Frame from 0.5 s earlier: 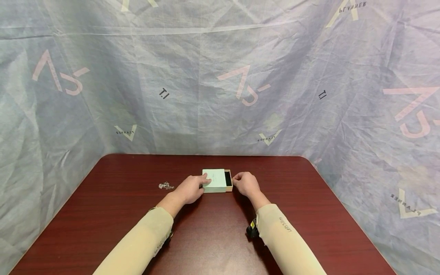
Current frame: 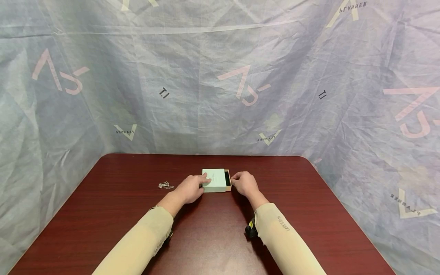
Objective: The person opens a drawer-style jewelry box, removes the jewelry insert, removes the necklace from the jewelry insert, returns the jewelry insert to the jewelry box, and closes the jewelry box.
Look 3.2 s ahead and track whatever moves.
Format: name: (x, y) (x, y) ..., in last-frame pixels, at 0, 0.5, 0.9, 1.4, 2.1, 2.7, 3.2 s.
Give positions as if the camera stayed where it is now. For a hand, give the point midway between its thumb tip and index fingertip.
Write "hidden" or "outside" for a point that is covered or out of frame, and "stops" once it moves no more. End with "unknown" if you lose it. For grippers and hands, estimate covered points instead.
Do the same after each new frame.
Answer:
mint green jewelry box: (214, 180) (214, 180) (214, 180) (214, 181) (214, 180) (214, 180) (207, 168)
left hand: (207, 185) (207, 185) (207, 185) (207, 185) (208, 186) (224, 192) (218, 180)

